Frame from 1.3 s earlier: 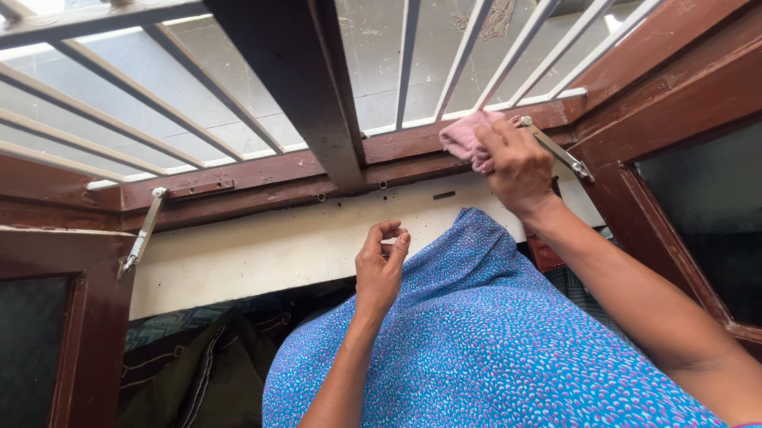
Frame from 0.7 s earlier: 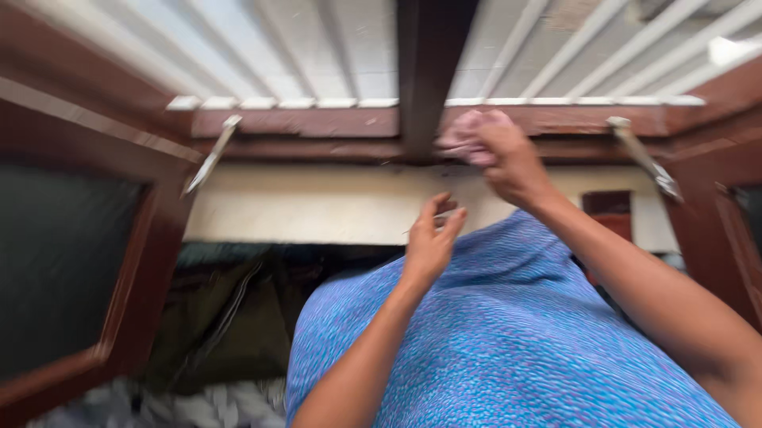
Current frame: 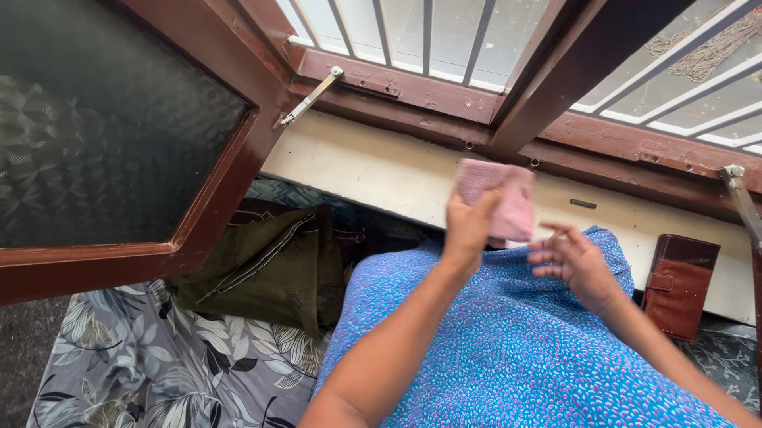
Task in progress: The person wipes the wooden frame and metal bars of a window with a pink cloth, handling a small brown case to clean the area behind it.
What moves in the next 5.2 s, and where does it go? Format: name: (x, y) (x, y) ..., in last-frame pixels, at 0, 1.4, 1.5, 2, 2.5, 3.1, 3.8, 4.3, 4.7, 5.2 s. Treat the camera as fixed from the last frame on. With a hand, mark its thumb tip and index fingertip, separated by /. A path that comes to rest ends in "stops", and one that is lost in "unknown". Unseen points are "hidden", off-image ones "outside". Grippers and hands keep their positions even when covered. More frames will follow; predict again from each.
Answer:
pink cloth: (498, 197) (460, 110) (467, 110) (339, 95) (425, 88) (456, 100) (501, 151) (586, 125) (570, 163) (460, 183)
left hand: (500, 190)/(492, 175) (458, 139)/(481, 130) (475, 141)/(491, 131) (341, 99)/(333, 79) (434, 106)/(444, 86) (471, 125)/(491, 99) (491, 162)/(504, 148) (582, 156)/(601, 141) (554, 189)/(569, 160) (458, 184)/(449, 171)
right hand: (562, 239)/(545, 227) (535, 277)/(531, 266) (536, 276)/(532, 266) (550, 275)/(547, 257) (559, 270)/(560, 251) (561, 271)/(564, 252) (560, 269)/(563, 252) (566, 269)/(568, 252) (566, 271)/(568, 254) (538, 253)/(549, 217)

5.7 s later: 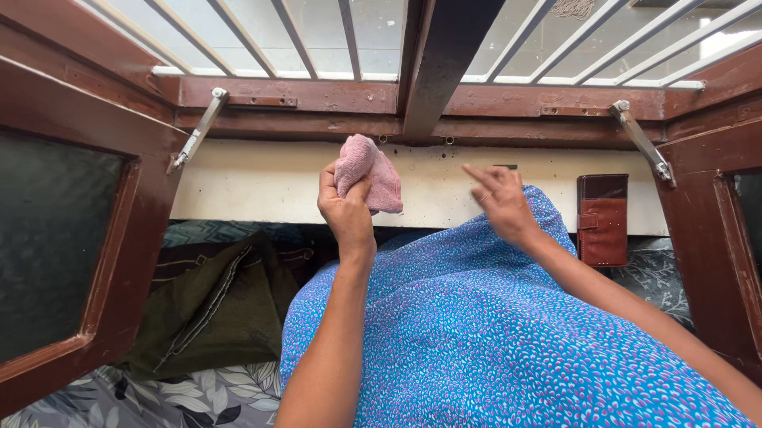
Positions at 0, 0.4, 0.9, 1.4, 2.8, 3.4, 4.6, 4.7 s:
pink cloth: (369, 175) (370, 173) (370, 176) (368, 168) (536, 103) (483, 119) (330, 96) (350, 95)
left hand: (367, 176)/(354, 159) (368, 174)/(354, 159) (369, 176)/(356, 161) (367, 170)/(352, 156) (555, 123)/(583, 95) (477, 134)/(485, 115) (337, 115)/(341, 83) (356, 119)/(362, 83)
right hand: (463, 197)/(459, 171) (448, 180)/(446, 171) (439, 173)/(442, 172) (526, 98)/(530, 66) (501, 238)/(495, 222) (501, 236)/(492, 217) (493, 224)/(481, 210) (493, 223)/(480, 209)

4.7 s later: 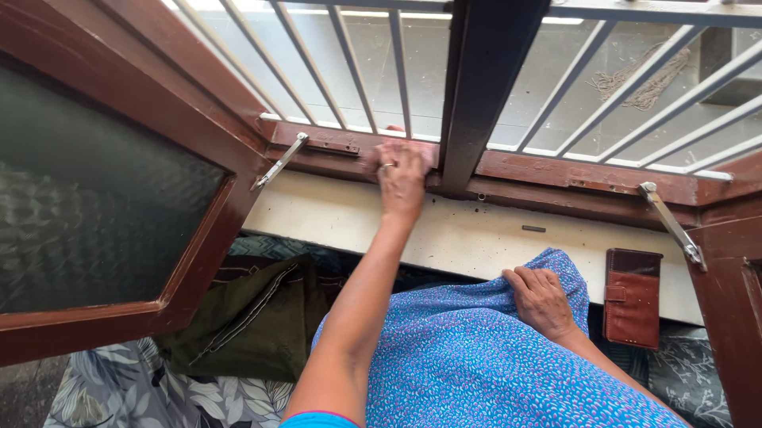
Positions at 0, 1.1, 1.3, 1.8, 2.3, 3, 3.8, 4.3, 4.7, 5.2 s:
pink cloth: (402, 153) (351, 153) (338, 156) (311, 158) (444, 195) (513, 178) (548, 198) (443, 242) (465, 245) (462, 243)
left hand: (404, 174)/(413, 145) (371, 175)/(377, 144) (334, 177)/(356, 149) (326, 165)/(311, 147) (439, 195)/(439, 173) (521, 194)/(539, 165) (539, 215)/(570, 177) (433, 223)/(437, 211) (457, 228)/(460, 216) (454, 225)/(458, 212)
right hand: (517, 285)/(506, 269) (518, 286)/(506, 271) (517, 286)/(505, 270) (517, 288)/(505, 271) (517, 293)/(508, 273) (520, 295)/(512, 276) (527, 299)/(520, 280) (712, 213)/(709, 194) (671, 213)/(661, 195) (672, 217)/(676, 170)

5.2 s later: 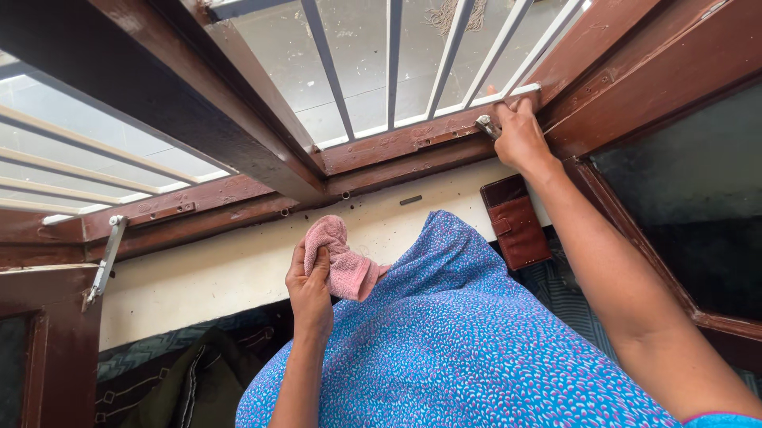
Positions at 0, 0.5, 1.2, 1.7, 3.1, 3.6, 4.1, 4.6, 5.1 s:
pink cloth: (341, 258) (349, 255) (344, 259) (333, 261) (273, 88) (334, 178) (364, 3) outside (404, 100)
left hand: (323, 247)/(323, 230) (330, 244)/(329, 226) (313, 247)/(321, 232) (302, 251)/(310, 234) (310, 237)/(307, 225) (339, 235)/(343, 227) (347, 242)/(348, 233) (325, 245)/(316, 239) (305, 276)/(237, 273)
right hand: (509, 134)/(493, 91) (499, 166)/(487, 141) (436, 267)/(425, 261) (436, 264)/(426, 254) (264, 109)/(252, 96) (344, 185)/(327, 171) (341, 15)/outside outside (399, 116)/(399, 118)

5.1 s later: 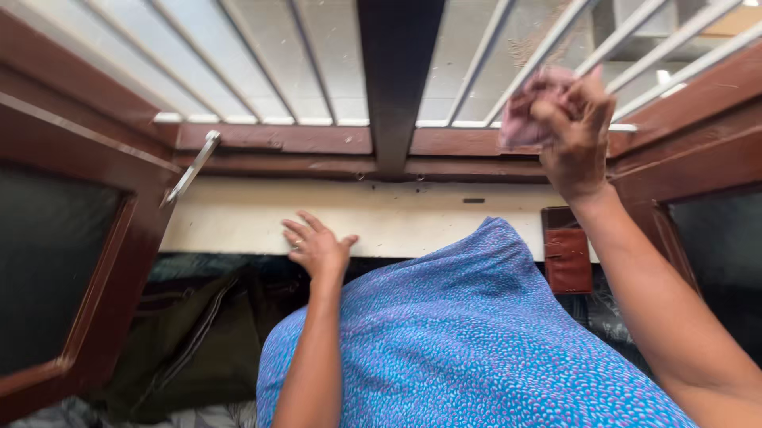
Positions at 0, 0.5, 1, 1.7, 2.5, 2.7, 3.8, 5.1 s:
pink cloth: (542, 107) (554, 73) (732, 119) outside (739, 87) (627, 148) (452, 164) (616, 172)
left hand: (358, 238)/(299, 212) (370, 257)/(312, 221) (372, 252)/(311, 221) (372, 252)/(311, 220) (373, 254)/(311, 222) stops
right hand: (528, 120)/(531, 121) (550, 72)/(551, 55) (697, 121)/(735, 102) outside (688, 92)/(750, 84) (631, 150)/(656, 134) (450, 176)/(427, 150) (633, 189)/(631, 162)

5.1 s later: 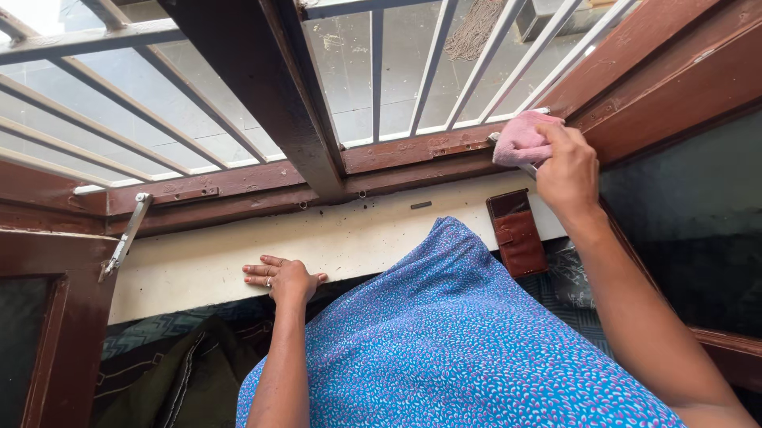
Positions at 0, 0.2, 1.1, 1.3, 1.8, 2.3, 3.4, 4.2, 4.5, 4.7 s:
pink cloth: (525, 139) (501, 138) (394, 209) (402, 291) (430, 286) (571, 240) (645, 279) (674, 355) (657, 381) (644, 229)
left hand: (328, 275)/(261, 259) (326, 276)/(263, 259) (323, 278)/(263, 262) (319, 278)/(261, 262) (326, 269)/(271, 252) (318, 273)/(257, 254) (319, 272)/(260, 252) (314, 279)/(252, 256) (310, 280)/(249, 257) (307, 277)/(245, 255)
right hand: (543, 152)/(535, 127) (518, 145)/(514, 125) (410, 203)/(396, 199) (409, 251)/(397, 279) (433, 286)/(423, 287) (583, 239)/(561, 232) (607, 279)/(605, 260) (622, 353)/(622, 323) (633, 381)/(629, 372) (654, 252)/(657, 213)

